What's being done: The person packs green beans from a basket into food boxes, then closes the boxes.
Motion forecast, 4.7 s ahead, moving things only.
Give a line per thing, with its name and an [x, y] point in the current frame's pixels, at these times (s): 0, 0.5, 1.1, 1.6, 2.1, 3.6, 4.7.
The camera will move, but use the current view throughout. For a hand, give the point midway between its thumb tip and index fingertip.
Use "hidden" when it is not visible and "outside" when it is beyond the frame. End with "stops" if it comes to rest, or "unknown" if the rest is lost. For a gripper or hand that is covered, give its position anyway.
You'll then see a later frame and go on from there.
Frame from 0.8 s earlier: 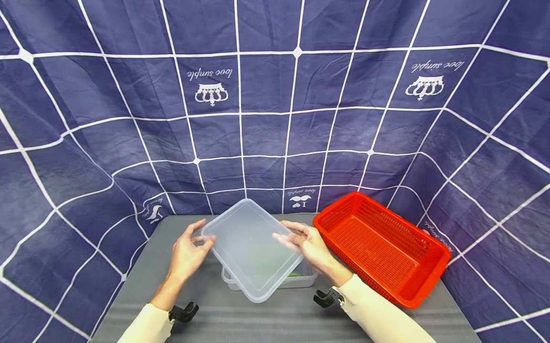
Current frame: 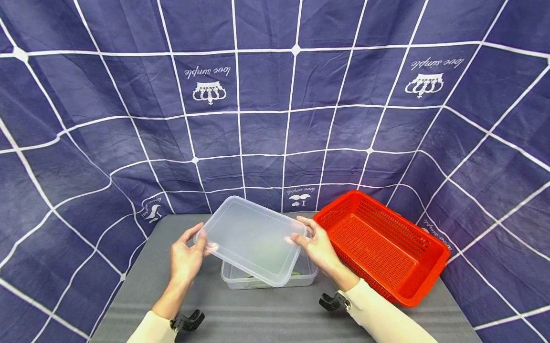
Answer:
translucent plastic food box lid: [253, 241] [257, 239] [268, 243] [269, 245] [270, 246] stops
left hand: [198, 231] [204, 241] [216, 252] [217, 258] [218, 259] [218, 266] [242, 242]
right hand: [291, 230] [297, 243] [308, 241] [310, 241] [310, 242] [311, 245] [294, 235]

